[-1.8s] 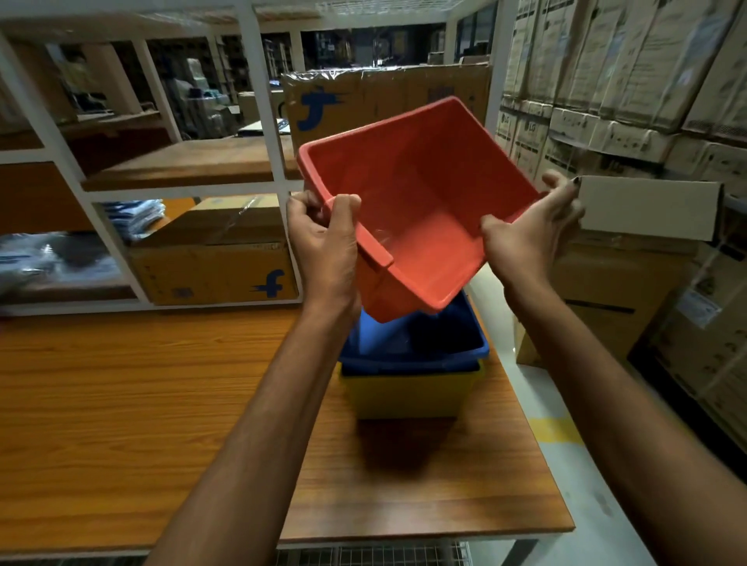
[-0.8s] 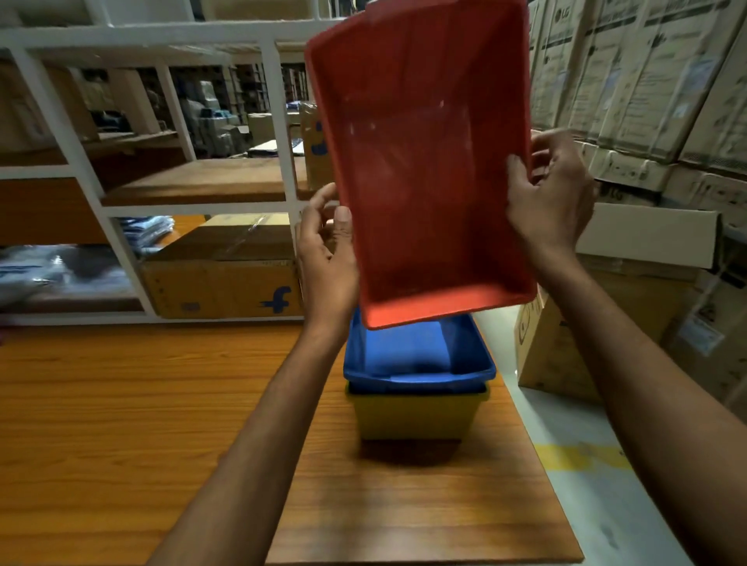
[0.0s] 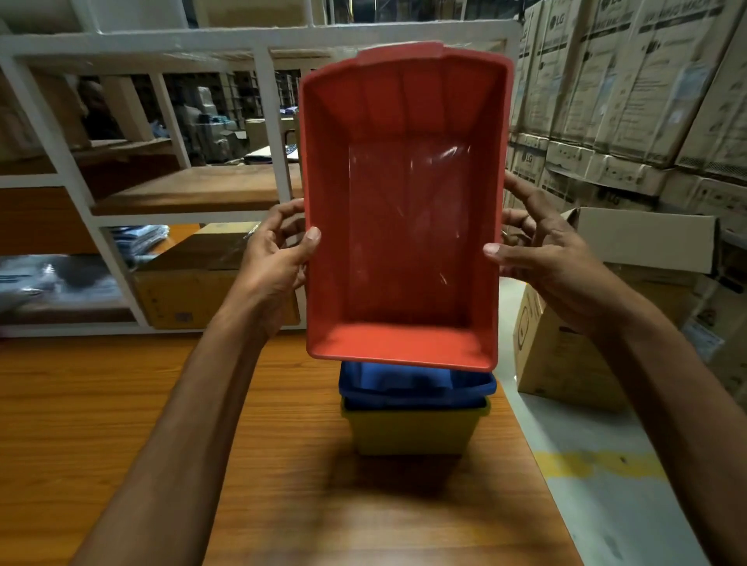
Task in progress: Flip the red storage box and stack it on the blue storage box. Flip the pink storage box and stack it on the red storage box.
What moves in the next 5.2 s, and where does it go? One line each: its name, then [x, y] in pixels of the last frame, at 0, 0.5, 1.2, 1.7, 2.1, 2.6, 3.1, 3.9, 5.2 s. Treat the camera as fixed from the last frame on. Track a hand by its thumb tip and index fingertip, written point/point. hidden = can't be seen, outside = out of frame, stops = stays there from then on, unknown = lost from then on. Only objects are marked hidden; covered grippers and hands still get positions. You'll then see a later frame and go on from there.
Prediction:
red storage box: [405, 210] [406, 232] [416, 301] [415, 318] [414, 325] [409, 315] stops
left hand: [318, 231]/[313, 202] [329, 246]/[326, 207] [349, 267]/[354, 261] [352, 298]/[356, 292] [351, 307]/[356, 302] [348, 295]/[335, 278] [321, 407]/[284, 365] outside outside
right hand: [487, 252]/[494, 176] [487, 253]/[480, 214] [473, 273]/[467, 264] [465, 301]/[462, 291] [467, 314]/[466, 306] [472, 296]/[474, 275] [422, 411]/[416, 348] outside outside

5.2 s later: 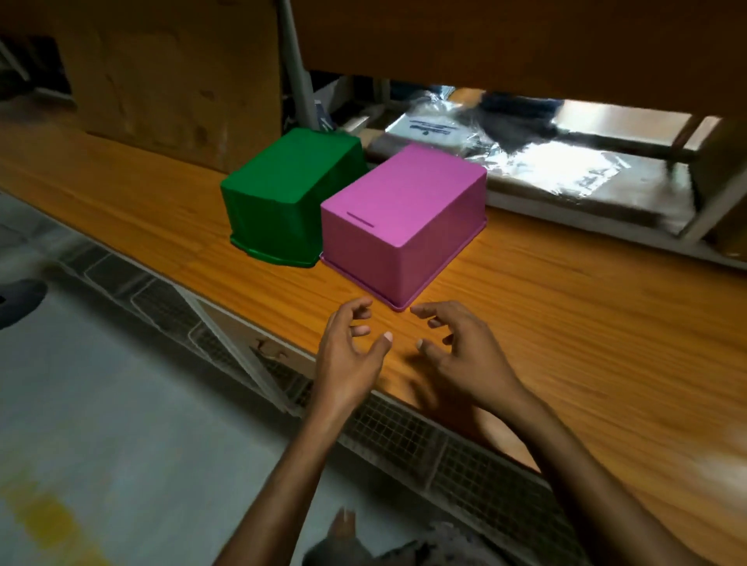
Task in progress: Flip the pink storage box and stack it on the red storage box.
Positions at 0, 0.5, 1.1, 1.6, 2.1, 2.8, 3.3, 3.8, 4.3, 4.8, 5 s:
pink storage box: [405, 222] [405, 222] [455, 161] [507, 183] [470, 213] [464, 230] [489, 277] [550, 345] outside hidden hidden
left hand: [383, 333]/[369, 298] [349, 261]/[320, 232] [358, 172]/[357, 144] [400, 186]/[383, 175] [392, 171]/[385, 181] [382, 209]/[386, 201] [408, 193]/[424, 189] [472, 262]/[501, 241] outside unknown
right hand: [414, 340]/[408, 303] [385, 300]/[412, 271] [478, 209]/[495, 158] [634, 144]/[647, 123] [519, 251]/[534, 199] [510, 234]/[528, 179] [572, 264]/[576, 245] [662, 448]/[693, 386] unknown

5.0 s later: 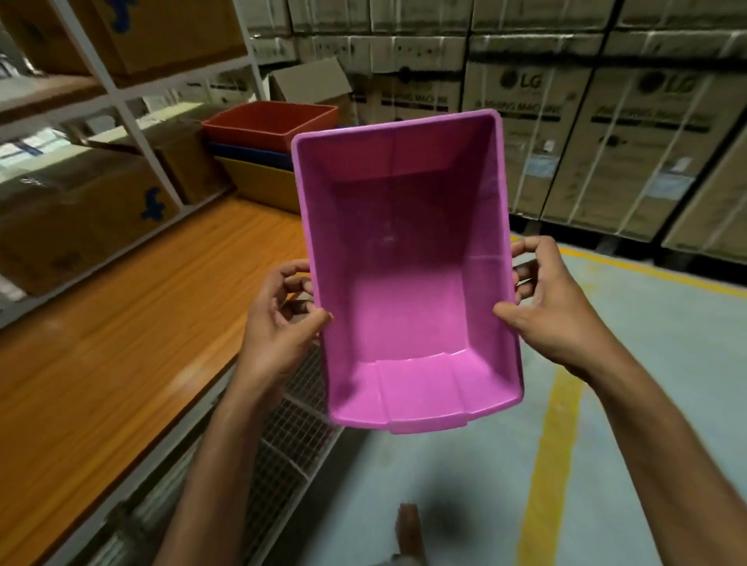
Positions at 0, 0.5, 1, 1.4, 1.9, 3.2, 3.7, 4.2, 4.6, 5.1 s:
pink storage box: [412, 273] [461, 198] [450, 129] [409, 86] [314, 28] [286, 100] [291, 97] [291, 97] [291, 97] hidden
left hand: [331, 308]/[324, 263] [399, 182]/[403, 166] [399, 117]/[396, 106] [359, 73]/[349, 62] [273, 34]/[261, 14] [243, 108]/[249, 111] [278, 90]/[258, 84] [332, 145]/[318, 139] [350, 196]/[333, 192] [348, 319]/[320, 325]
right hand: [504, 303]/[505, 255] [525, 187]/[512, 173] [487, 111]/[469, 103] [433, 67]/[414, 58] [345, 31]/[336, 5] [306, 84]/[301, 83] [330, 75]/[323, 63] [354, 132]/[344, 123] [359, 176]/[346, 166] [351, 295]/[319, 288]

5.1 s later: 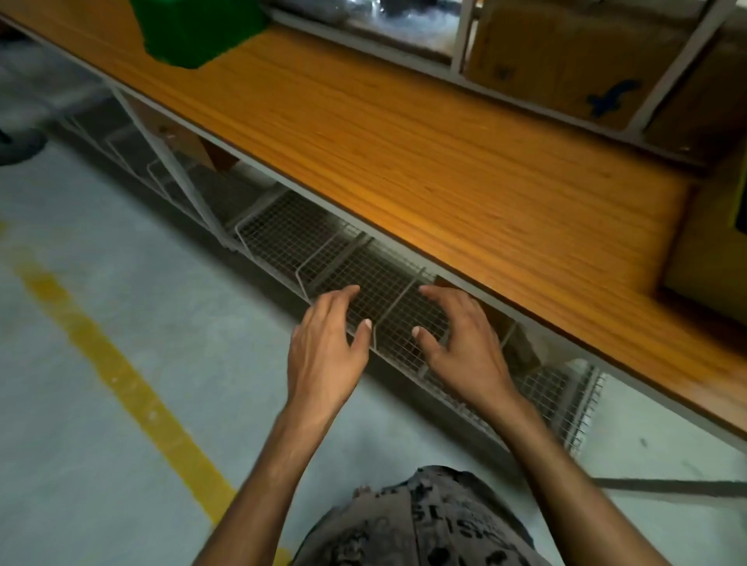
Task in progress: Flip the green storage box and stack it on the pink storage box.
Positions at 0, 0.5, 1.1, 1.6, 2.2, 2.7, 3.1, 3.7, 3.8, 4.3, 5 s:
green storage box: [196, 26] [196, 26] [196, 26] [196, 26] [196, 26] outside outside outside outside outside [179, 17]
left hand: [368, 320]/[358, 284] [251, 229]/[241, 210] [160, 114]/[151, 99] [104, 51]/[99, 38] [144, 39]/[135, 24] outside outside outside outside outside outside
right hand: [416, 328]/[423, 284] [289, 222]/[297, 201] [195, 103]/[199, 92] [127, 45]/[133, 33] [169, 45]/[189, 32] [145, 0]/outside outside outside outside outside outside

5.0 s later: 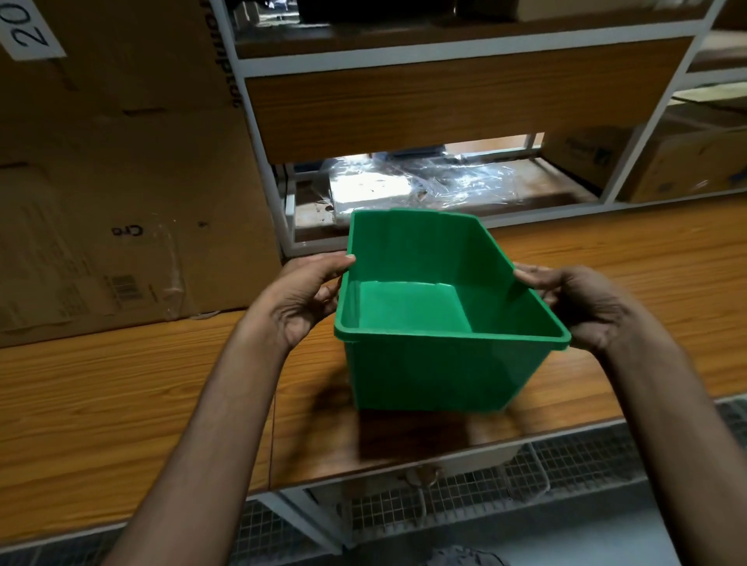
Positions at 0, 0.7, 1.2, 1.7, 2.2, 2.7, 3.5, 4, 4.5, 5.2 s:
green storage box: [434, 310] [641, 360] outside outside outside outside outside outside outside outside
left hand: [354, 266]/[360, 262] [561, 368]/[562, 321] outside outside outside outside outside outside outside outside
right hand: [516, 285]/[499, 271] outside outside outside outside outside unknown

